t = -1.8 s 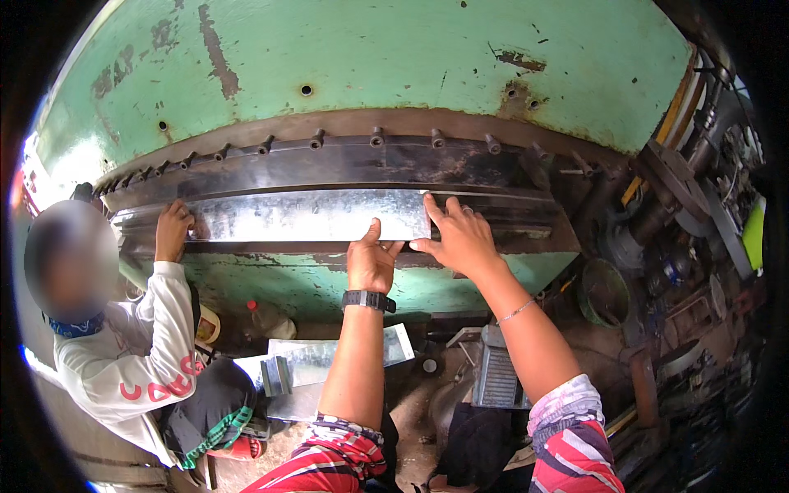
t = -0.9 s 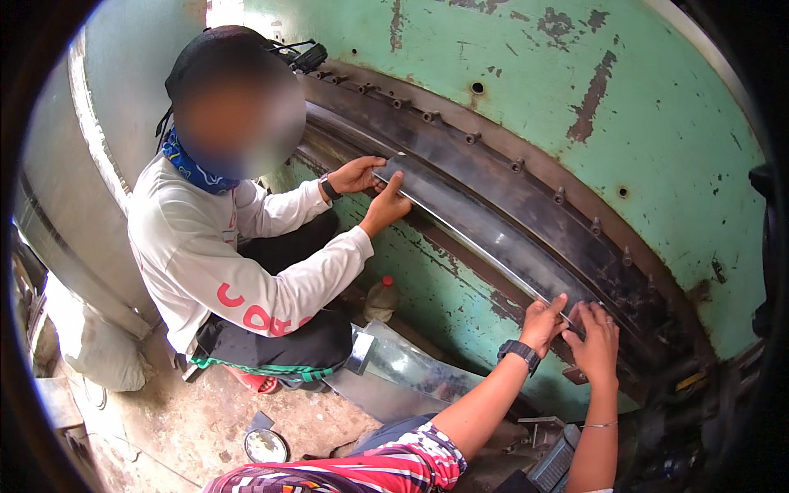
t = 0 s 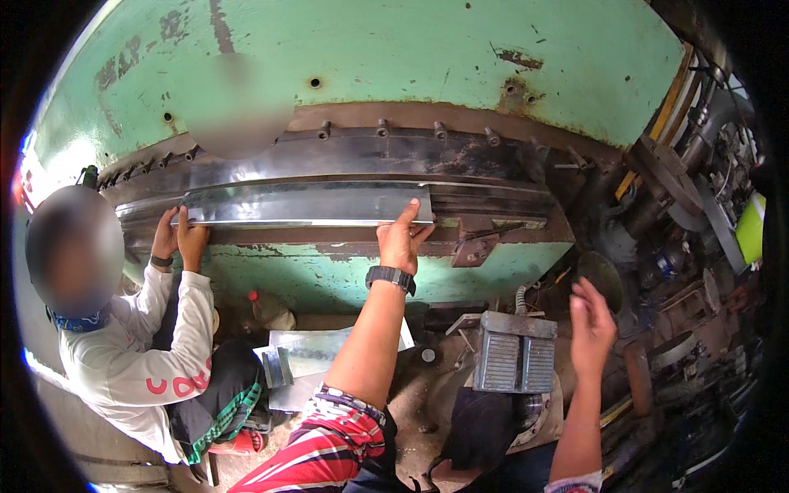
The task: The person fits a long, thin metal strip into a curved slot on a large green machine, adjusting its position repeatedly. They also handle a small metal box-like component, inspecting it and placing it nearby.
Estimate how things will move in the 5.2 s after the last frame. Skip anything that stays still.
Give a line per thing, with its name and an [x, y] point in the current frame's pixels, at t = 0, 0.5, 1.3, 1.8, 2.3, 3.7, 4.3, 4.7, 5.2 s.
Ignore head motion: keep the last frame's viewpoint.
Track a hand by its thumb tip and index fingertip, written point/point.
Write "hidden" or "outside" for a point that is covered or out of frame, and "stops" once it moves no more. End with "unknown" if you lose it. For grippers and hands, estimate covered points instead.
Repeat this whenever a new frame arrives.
left hand: [417, 203]/[412, 209] [406, 204]/[400, 209] [395, 203]/[390, 208] [410, 203]/[402, 209] [410, 204]/[404, 208] [402, 208]/[395, 210] [415, 199]/[408, 207] [411, 204]/[406, 209] [410, 204]/[406, 209]
right hand: [577, 302]/[581, 283] [579, 344]/[578, 333] [533, 381]/[540, 370] [539, 383]/[544, 369] [537, 381]/[540, 370] [538, 385]/[543, 365] [543, 381]/[540, 364] [539, 386]/[542, 370] [538, 387]/[540, 369]

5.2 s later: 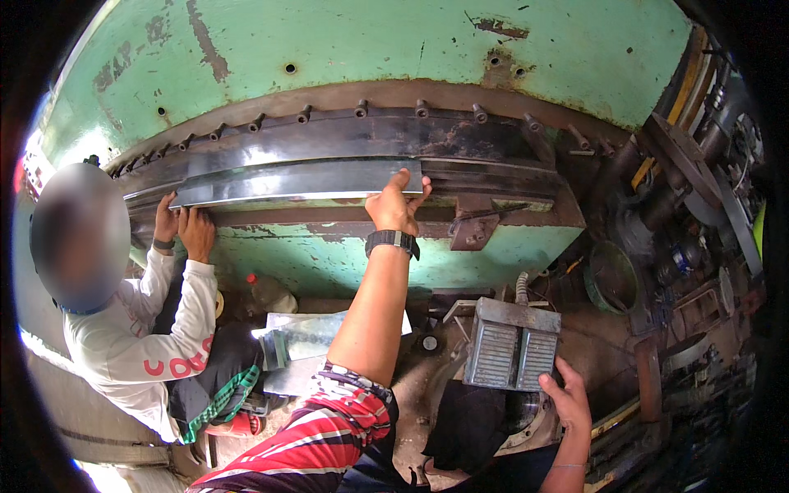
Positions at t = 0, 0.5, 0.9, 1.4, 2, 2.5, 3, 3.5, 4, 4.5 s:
long shiny sheet metal strip: [292, 181] [293, 181] [295, 180] [294, 180] [295, 180] [296, 178] [266, 187] [269, 187] [269, 186] [278, 186]
left hand: [407, 172]/[404, 178] [406, 173]/[404, 178] [407, 172]/[405, 177] [406, 172]/[405, 177] [406, 172]/[404, 177] [408, 171]/[405, 177] [413, 167]/[412, 172] [414, 167]/[413, 176] [414, 166]/[413, 177] [416, 167]/[421, 183]

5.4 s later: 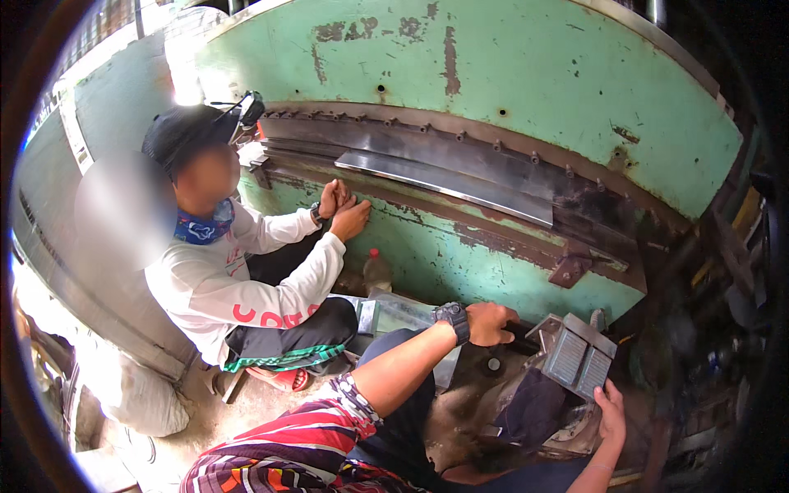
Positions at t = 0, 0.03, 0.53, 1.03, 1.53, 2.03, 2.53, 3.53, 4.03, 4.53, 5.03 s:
long shiny sheet metal strip: [446, 182] [446, 182] [446, 182] [446, 182] [446, 182] [446, 182] [446, 182] [464, 165] [458, 170] stops
left hand: [508, 339]/[512, 320] [508, 340]/[512, 322] [513, 342]/[519, 322] [515, 344]/[520, 326] [514, 344]/[521, 325] [513, 344]/[518, 324] [506, 280]/[501, 265] [470, 165]/[463, 173] [470, 172]/[468, 176] [468, 176]/[462, 182] [469, 180]/[462, 185]
right hand: [593, 390]/[597, 377] [592, 391]/[597, 378] [590, 391]/[599, 378] [588, 389]/[596, 375] [589, 390]/[597, 378] [591, 390]/[597, 378] [577, 382]/[592, 367] [550, 384]/[559, 370] stops

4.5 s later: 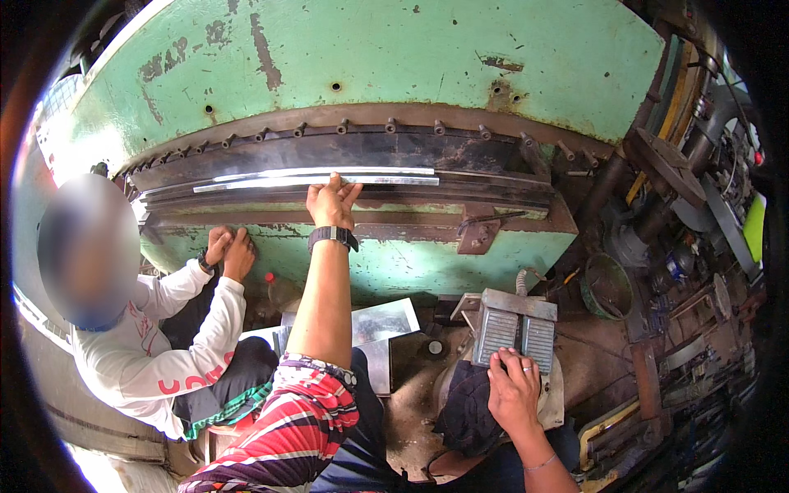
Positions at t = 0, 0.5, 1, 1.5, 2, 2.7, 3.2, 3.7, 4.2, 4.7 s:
long shiny sheet metal strip: [316, 177] [315, 179] [310, 180] [301, 184] [302, 194] [316, 221] [302, 227] [304, 233] [301, 230] [302, 200]
left hand: [334, 173]/[330, 181] [336, 177]/[331, 184] [334, 178]/[331, 187] [338, 183]/[335, 187] [343, 193]/[333, 197] [333, 220]/[320, 218] [343, 229]/[328, 213] [339, 232]/[330, 211] [341, 230]/[326, 213] [336, 205]/[321, 201]
right hand: [494, 374]/[497, 357] [494, 373]/[496, 356] [492, 374]/[495, 356] [492, 375]/[496, 358] [493, 377]/[498, 355] [472, 326]/[479, 291] [445, 308]/[459, 274] [469, 256]/[465, 250] [460, 246]/[456, 240] [429, 211]/[428, 208]

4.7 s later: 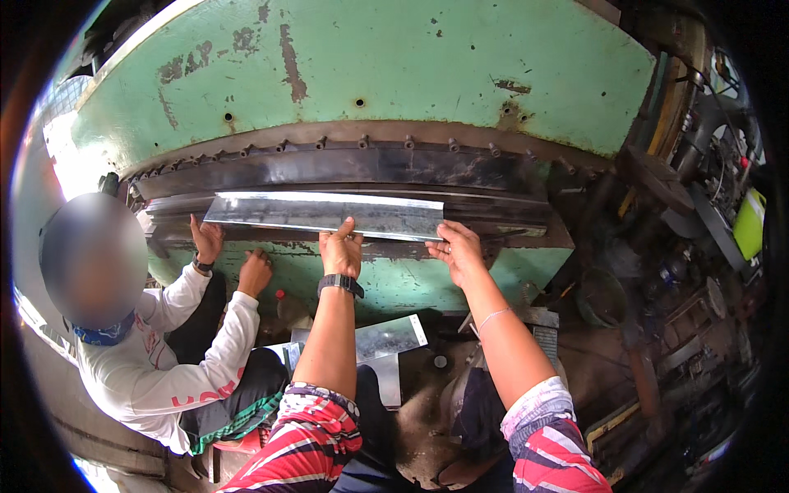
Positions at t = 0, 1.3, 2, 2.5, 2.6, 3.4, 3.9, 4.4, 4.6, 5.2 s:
long shiny sheet metal strip: [324, 213] [328, 201] [332, 195] [317, 187] [313, 191] [309, 200] [313, 202] stops
left hand: [351, 220]/[335, 216] [415, 202]/[409, 211] [399, 199]/[399, 206] [409, 190]/[407, 196] [404, 191]/[401, 198] stops
right hand: [439, 225]/[438, 223] [536, 278]/[531, 269] [558, 368]/[562, 362] [555, 376]/[560, 356] [551, 373]/[555, 355] [551, 363]/[553, 348] stops

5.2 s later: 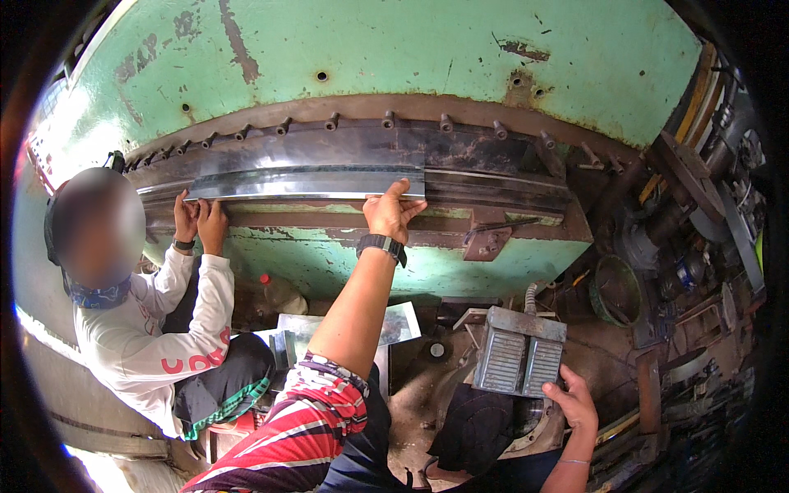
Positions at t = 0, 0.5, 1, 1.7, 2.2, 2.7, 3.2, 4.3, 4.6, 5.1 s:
left hand: [405, 180]/[399, 187] [405, 179]/[395, 187] [405, 180]/[395, 188] [405, 180]/[394, 187] [404, 180]/[395, 188] [404, 180]/[399, 186] [405, 181]/[398, 187] [405, 180]/[397, 187] [401, 181]/[397, 188] [401, 211]/[414, 219]

